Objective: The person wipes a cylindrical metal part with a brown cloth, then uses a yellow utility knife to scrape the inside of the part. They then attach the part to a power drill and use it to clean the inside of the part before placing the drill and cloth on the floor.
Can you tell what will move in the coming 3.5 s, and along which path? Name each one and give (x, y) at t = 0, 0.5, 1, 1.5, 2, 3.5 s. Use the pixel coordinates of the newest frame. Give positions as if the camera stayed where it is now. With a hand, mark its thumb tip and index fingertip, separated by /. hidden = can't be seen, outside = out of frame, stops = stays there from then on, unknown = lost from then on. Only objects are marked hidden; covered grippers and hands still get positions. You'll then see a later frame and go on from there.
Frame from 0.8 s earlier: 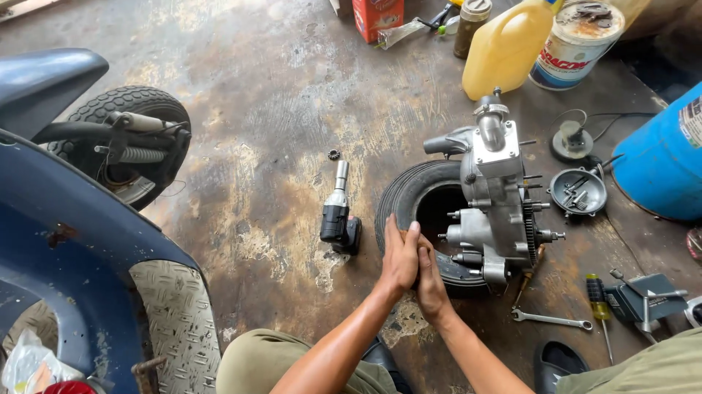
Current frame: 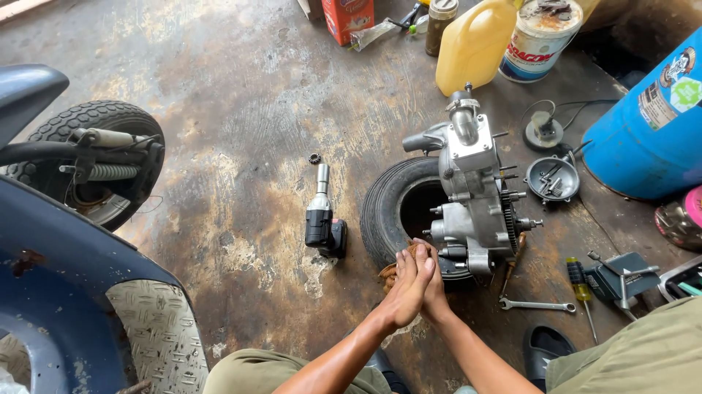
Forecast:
brown cloth: (389, 275) (390, 277) (418, 248) (419, 287) (421, 245) (401, 312)
left hand: (430, 264)/(418, 244) (433, 263)/(422, 244) (435, 260)/(421, 251) (430, 251)/(423, 282) (433, 254)/(423, 285) (391, 234)/(373, 219)
right hand: (422, 253)/(415, 243) (424, 249)/(415, 243) (433, 240)/(419, 247) (435, 238)/(422, 246) (436, 237)/(420, 241) (403, 249)/(384, 241)

